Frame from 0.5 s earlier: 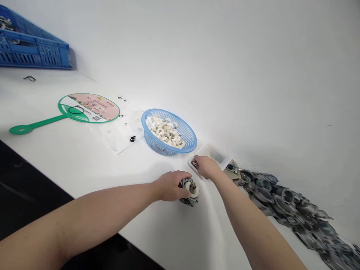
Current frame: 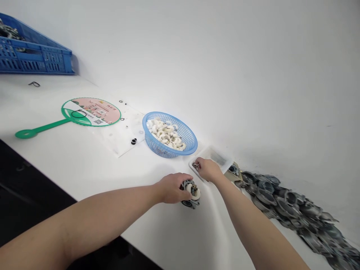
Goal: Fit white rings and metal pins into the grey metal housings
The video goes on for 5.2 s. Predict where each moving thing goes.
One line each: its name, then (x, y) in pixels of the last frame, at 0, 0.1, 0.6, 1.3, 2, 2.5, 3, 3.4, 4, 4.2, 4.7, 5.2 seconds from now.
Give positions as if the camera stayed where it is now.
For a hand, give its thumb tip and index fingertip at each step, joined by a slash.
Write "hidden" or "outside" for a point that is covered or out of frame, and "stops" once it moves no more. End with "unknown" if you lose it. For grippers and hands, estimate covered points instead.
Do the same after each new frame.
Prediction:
right hand: (200, 168)/(196, 164) (200, 168)/(196, 165) (200, 168)/(197, 169) (201, 168)/(199, 171) (201, 169)/(198, 169) (199, 167)/(193, 168) (195, 169)/(195, 173) (197, 173)/(201, 177) (200, 173)/(198, 177) (198, 174)/(198, 178) (202, 174)/(200, 179) (207, 167)/(203, 167)

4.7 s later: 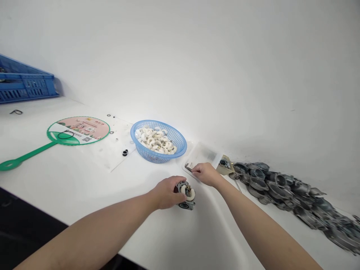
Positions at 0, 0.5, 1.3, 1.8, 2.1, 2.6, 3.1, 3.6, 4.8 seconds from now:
right hand: (194, 172)/(193, 178) (198, 165)/(195, 165) (202, 164)/(198, 162) (203, 167)/(198, 165) (200, 167)/(196, 164) (197, 167)/(192, 163) (197, 168)/(193, 167) (192, 166)/(188, 164) (198, 191)/(200, 189)

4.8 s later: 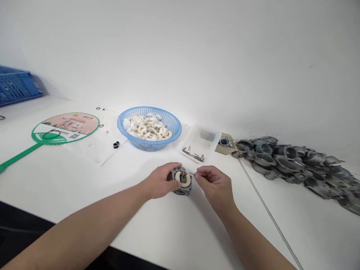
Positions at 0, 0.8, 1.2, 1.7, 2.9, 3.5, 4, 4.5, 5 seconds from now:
small metal pin: (191, 173) (192, 176) (191, 181) (189, 180) (192, 179) stops
left hand: (179, 184)/(181, 166) (187, 192)/(174, 163) (180, 189)/(177, 163) (183, 186)/(176, 173) (181, 183)/(178, 173) (182, 183)/(179, 174) (182, 182)/(179, 174) (182, 182)/(180, 174) (186, 185)/(181, 176)
right hand: (195, 174)/(197, 172) (192, 175)/(195, 174) (192, 179)/(195, 177) (192, 179)/(195, 177) (195, 179)/(195, 179) (195, 181)/(194, 182) (196, 181)/(194, 182) stops

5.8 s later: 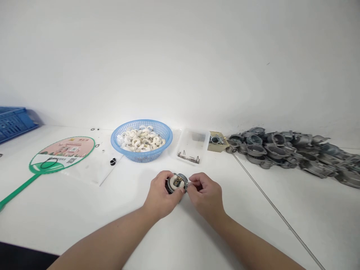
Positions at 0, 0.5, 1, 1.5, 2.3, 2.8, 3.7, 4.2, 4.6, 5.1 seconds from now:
grey metal housing with white ring: (177, 184) (177, 183) (176, 183) (178, 185) (177, 192) stops
left hand: (180, 189)/(175, 181) (181, 189)/(176, 182) (180, 189)/(176, 181) (181, 192)/(178, 183) (180, 197)/(180, 184) (179, 200)/(181, 183) (177, 201)/(177, 187) (179, 201)/(176, 188) stops
right hand: (193, 186)/(190, 184) (191, 185)/(188, 183) (185, 182)/(188, 182) (186, 184)/(183, 177) (185, 194)/(183, 187) (185, 197)/(185, 190) (183, 195)/(182, 187) (183, 195)/(184, 178) (183, 195)/(183, 181) (183, 194)/(183, 175)

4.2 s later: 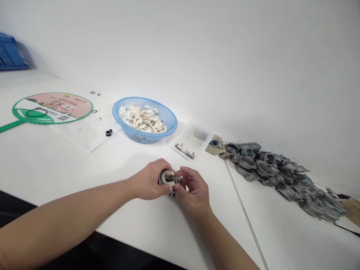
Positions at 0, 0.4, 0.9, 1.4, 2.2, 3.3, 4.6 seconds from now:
grey metal housing with white ring: (169, 180) (170, 180) (170, 180) (169, 180) (171, 180) (190, 182) (324, 248)
left hand: (171, 188)/(171, 175) (171, 188)/(171, 176) (172, 188)/(171, 176) (171, 188)/(172, 175) (171, 191)/(175, 170) (165, 158)/(162, 151) (160, 166)/(158, 156)
right hand: (176, 183)/(181, 168) (176, 183)/(179, 171) (176, 182)/(182, 165) (176, 185)/(184, 161) (168, 198)/(172, 162) (188, 189)/(202, 166) (309, 238)/outside

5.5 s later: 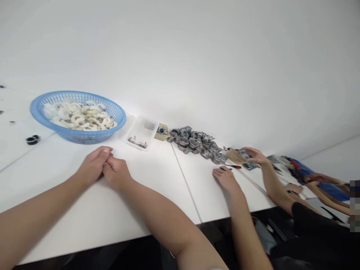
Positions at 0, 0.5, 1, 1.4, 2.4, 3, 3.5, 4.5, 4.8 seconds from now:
left hand: (110, 149)/(113, 151) (115, 147)/(117, 149) (116, 148)/(117, 149) (116, 146)/(116, 150) (118, 145)/(118, 148) (119, 147)/(119, 152) (124, 144)/(122, 154) (123, 147)/(120, 156) (122, 148)/(121, 155)
right hand: (106, 163)/(100, 168) (105, 159)/(101, 161) (109, 161)/(102, 165) (110, 159)/(102, 161) (114, 157)/(106, 158) (114, 160)/(106, 164) unknown

